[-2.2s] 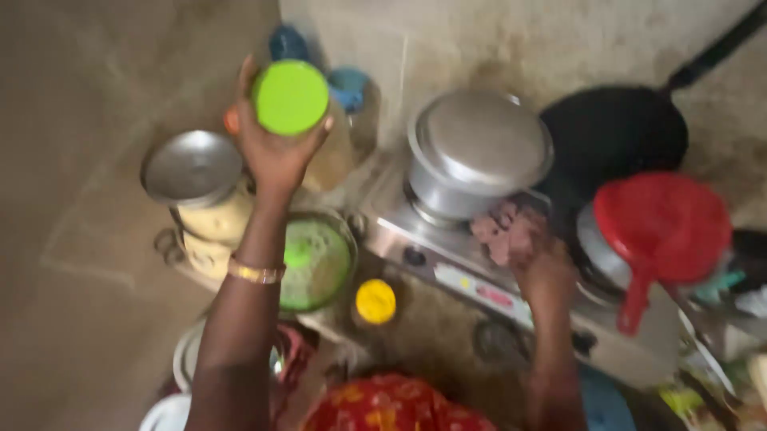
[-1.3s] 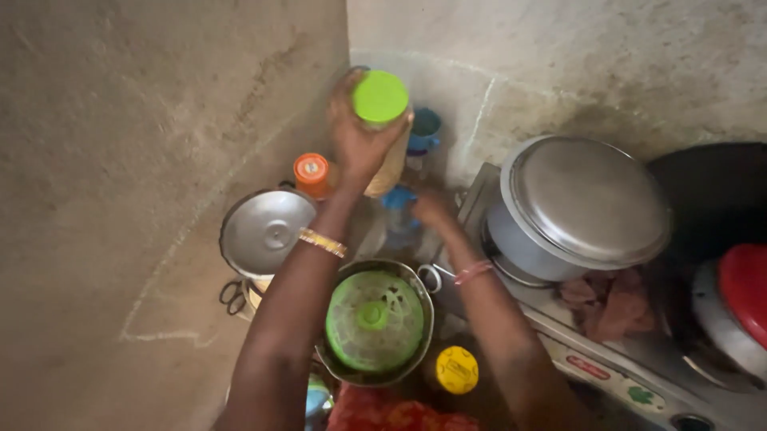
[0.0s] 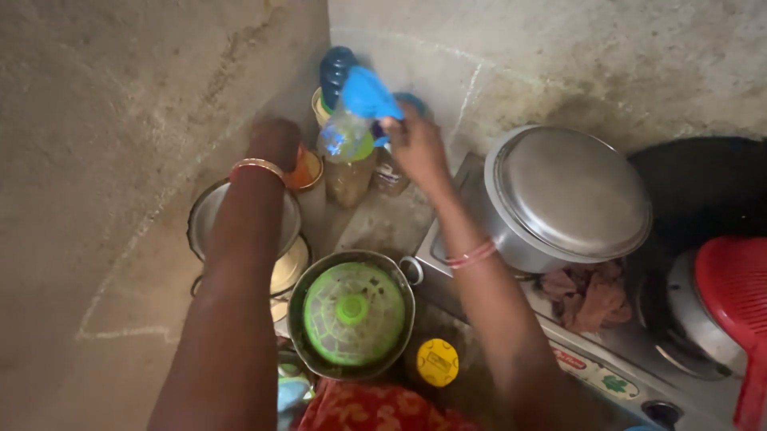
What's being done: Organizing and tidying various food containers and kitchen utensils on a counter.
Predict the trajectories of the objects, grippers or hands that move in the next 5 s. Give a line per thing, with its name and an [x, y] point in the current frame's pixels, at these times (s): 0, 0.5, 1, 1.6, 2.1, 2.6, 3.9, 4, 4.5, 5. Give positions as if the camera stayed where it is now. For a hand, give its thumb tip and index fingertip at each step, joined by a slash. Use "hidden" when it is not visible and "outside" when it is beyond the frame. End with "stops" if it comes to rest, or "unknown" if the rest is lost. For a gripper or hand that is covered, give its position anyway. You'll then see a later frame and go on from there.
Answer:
clear jar with green lid: [349, 170] [349, 170] [353, 179] [422, 172] [430, 161] [425, 159] stops
clear dispenser with blue lid and handle: [356, 115] [289, 152] [286, 142] [286, 142] [286, 142] [286, 142] [286, 142] [286, 142] [286, 142] hidden
small orange container: [294, 163] [294, 77] [312, 79] [366, 96] [355, 84] [346, 74] [425, 69] [437, 89] [443, 137] [443, 137]
left hand: [288, 156]/[287, 143] [295, 103]/[281, 57] [329, 111]/[316, 52] [370, 122]/[369, 71] [357, 113]/[355, 65] [351, 99]/[343, 56] [312, 321]/[330, 261] [294, 367]/[308, 312] [271, 368]/[288, 344] [455, 414]/[474, 392]
right hand: [387, 121]/[393, 104] [313, 151]/[315, 130] [354, 193]/[358, 133] [429, 170]/[433, 129] [435, 158]/[440, 117] [422, 163]/[438, 114] [411, 89]/[438, 49] [421, 103]/[455, 64] [406, 202]/[433, 164] [547, 295]/[570, 279]

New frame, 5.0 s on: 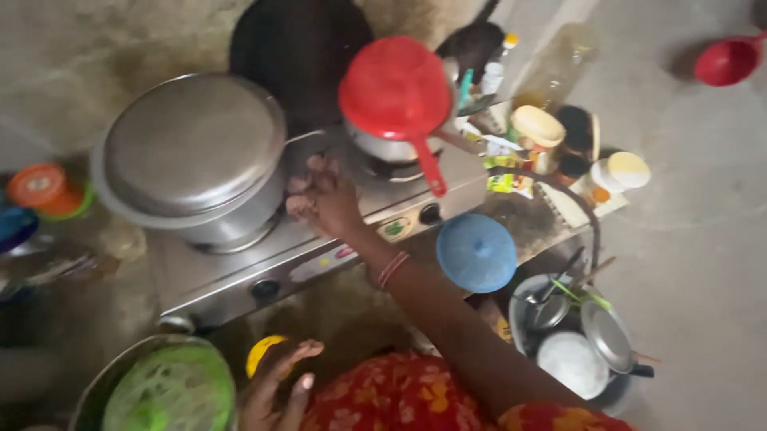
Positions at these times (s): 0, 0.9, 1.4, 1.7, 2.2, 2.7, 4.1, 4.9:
brown cleaning cloth: [312, 194] [340, 294] [468, 269] [573, 201] [623, 49] [611, 67] [642, 213] [569, 256]
large clear jar of oil: [556, 69] [556, 69] [556, 69] [556, 69] [570, 49] [566, 66] [541, 205] [488, 234]
round translucent jar lid: [578, 41] [578, 41] [578, 41] [578, 41] [609, 9] [595, 27] [586, 178] [550, 211]
round blue lidded container: [476, 253] [476, 253] [476, 253] [476, 253] [476, 253] [476, 253] [431, 270] [415, 278]
left hand: [297, 374]/[293, 344] [352, 319]/[325, 289] [467, 302]/[452, 242] [485, 232]/[494, 214] [487, 181]/[490, 178] [492, 186]/[494, 183] [460, 300]/[472, 262] [506, 268]/[491, 204]
right hand: [304, 209]/[304, 185] [493, 254]/[499, 231] [456, 274]/[450, 246] [589, 192]/[580, 186] [615, 14]/outside [591, 34]/[621, 4] [617, 208]/[593, 137] [562, 249]/[556, 189]

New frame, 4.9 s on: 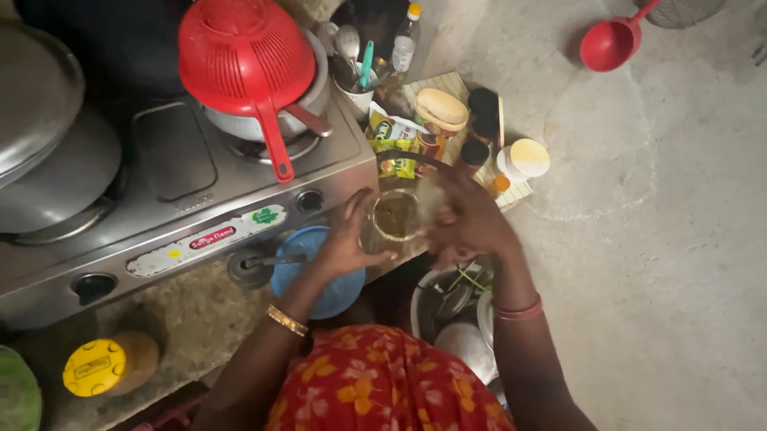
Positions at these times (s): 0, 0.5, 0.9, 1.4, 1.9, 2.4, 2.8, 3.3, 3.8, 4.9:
brown cleaning cloth: [453, 243] [427, 248] [420, 253] [479, 200] [436, 201] [409, 180] stops
large clear jar of oil: [394, 223] [387, 220] [385, 218] [389, 211] [396, 214] [393, 201] [393, 199] [402, 193] [405, 192] [130, 187]
round translucent jar lid: [431, 198] [392, 203] [391, 206] [395, 197] [395, 197] [475, 152] [439, 207] stops
cream oval plastic tub: [441, 110] [441, 110] [441, 110] [441, 110] [441, 110] [441, 110] [441, 110] [441, 110] [436, 97] [388, 217]
left hand: [390, 259]/[372, 191] [394, 253]/[373, 184] [397, 252]/[378, 186] [391, 246]/[363, 178] [399, 246]/[370, 164] [396, 238]/[373, 169] [398, 247]/[365, 168] [404, 233]/[384, 174] [412, 238]/[393, 188] [141, 233]/[83, 205]
right hand: [432, 237]/[427, 173] [387, 234]/[409, 190] [378, 232]/[393, 184] [509, 155]/[500, 161] [416, 186]/[425, 164] [453, 173]/[463, 144] [430, 205]/[443, 191] [410, 140]/[408, 125] [428, 117]/[454, 86] [428, 223]/[444, 193]

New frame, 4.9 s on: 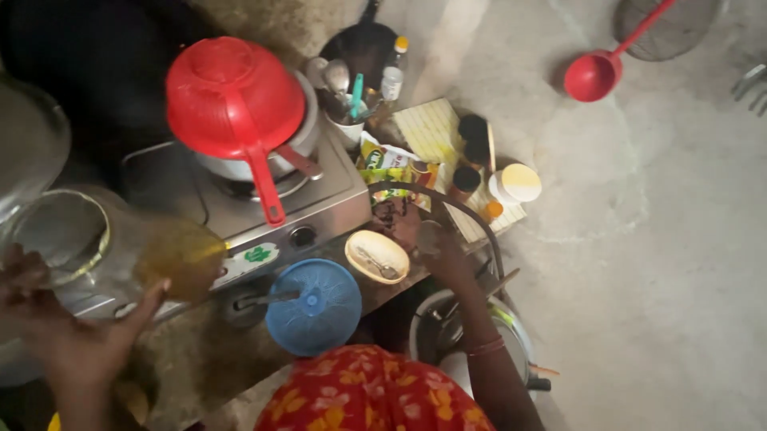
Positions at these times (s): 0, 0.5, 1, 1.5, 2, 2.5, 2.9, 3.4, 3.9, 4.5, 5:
brown cleaning cloth: [397, 220] [397, 220] [397, 220] [397, 220] [397, 220] [397, 220] [397, 220] [402, 221] [378, 281] [373, 271] [360, 309]
large clear jar of oil: [117, 249] [136, 194] [111, 212] stops
cream oval plastic tub: [376, 256] [376, 256] [376, 256] [376, 256] [368, 258] [370, 258] [375, 258] [373, 269] [362, 278] [365, 278] [370, 248]
oval orange and green printed lid: [491, 145] [492, 133] [497, 115] [389, 227] [380, 250] [372, 254] [376, 257] [376, 266] [366, 268] [369, 265] [375, 236]
left hand: [130, 292]/[73, 268] [156, 228]/[61, 206] [274, 335]/[270, 334] [336, 262]/[336, 244] [351, 254]/[347, 234] [351, 246]/[345, 234] [351, 249]/[348, 246] [351, 253]/[343, 246] [355, 254]/[359, 229] [349, 253]/[353, 232] [352, 232]/[353, 210]
right hand: [418, 254]/[432, 223] [474, 159]/[484, 144] [500, 119]/[505, 110] [387, 250]/[383, 231] [386, 253]/[391, 228] [387, 244]/[382, 228] [388, 241]/[382, 231] [419, 212]/[424, 204] [372, 298]/[367, 257] [377, 290]/[371, 264] [352, 311]/[356, 277]

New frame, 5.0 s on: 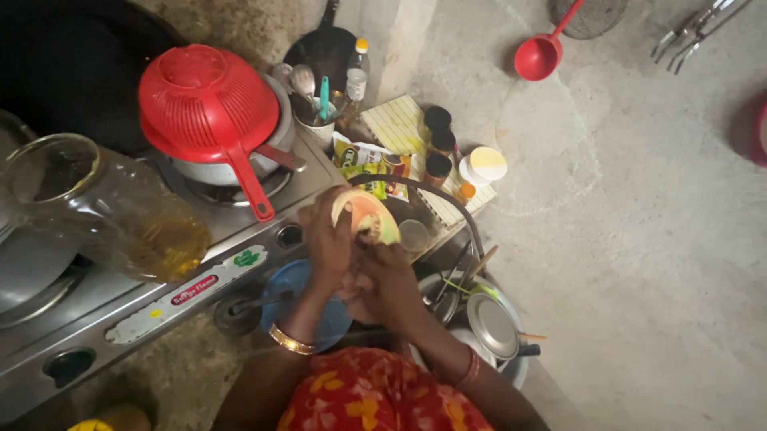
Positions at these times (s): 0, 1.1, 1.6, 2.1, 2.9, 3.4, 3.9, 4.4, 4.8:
brown cleaning cloth: [363, 278] [388, 289] [427, 294] [430, 294] [435, 237] [424, 205] [444, 221] [410, 228] [436, 196]
cream oval plastic tub: [364, 223] [376, 247] [406, 240] [386, 247] [391, 216] [372, 197] [387, 239] [388, 184] [391, 209]
oval orange and green printed lid: [366, 219] [375, 244] [407, 237] [387, 245] [392, 213] [373, 192] [387, 235] [389, 179] [392, 205]
left hand: [346, 209]/[344, 188] [382, 253]/[385, 223] [399, 234]/[400, 212] [370, 210]/[374, 193] [373, 191]/[371, 170] [354, 176]/[374, 171] [381, 202]/[390, 193] [368, 180]/[360, 165] [371, 168]/[389, 161]
right hand: [354, 284]/[354, 251] [388, 258]/[391, 237] [416, 298]/[414, 270] [424, 299]/[418, 277] [425, 232]/[426, 196] [406, 211]/[403, 195] [425, 205]/[414, 191] [433, 201]/[431, 188] [431, 203]/[431, 178]

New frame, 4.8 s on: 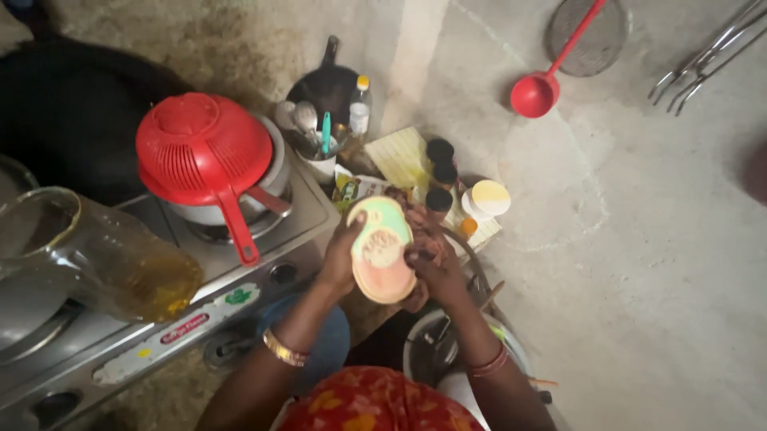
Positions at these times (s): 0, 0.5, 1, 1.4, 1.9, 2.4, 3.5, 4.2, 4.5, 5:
brown cleaning cloth: [423, 245] [397, 278] [414, 141] [396, 135] [372, 143] [393, 141] [401, 119] [384, 135] [393, 128] [388, 133]
cream oval plastic tub: [381, 253] [351, 231] [361, 223] [377, 202] [373, 207] [371, 200] [369, 206] [374, 206] [369, 207] [363, 202]
oval orange and green printed lid: [381, 249] [349, 229] [361, 221] [377, 200] [371, 207] [369, 200] [367, 206] [370, 206] [365, 207] [361, 201]
left hand: [360, 214]/[380, 205] [329, 202]/[347, 196] [345, 196]/[353, 188] [366, 177]/[372, 169] [354, 182]/[363, 181] [348, 178]/[360, 176] [343, 183]/[357, 183] [347, 184]/[362, 184] [343, 186]/[359, 187] [336, 177]/[355, 180]
right hand: [421, 248]/[422, 222] [409, 251]/[404, 242] [418, 109]/[420, 105] [388, 144]/[389, 131] [372, 140]/[370, 141] [393, 134]/[383, 137] [393, 121]/[392, 120] [384, 140]/[385, 141] [392, 136]/[387, 128] [393, 150]/[390, 148]

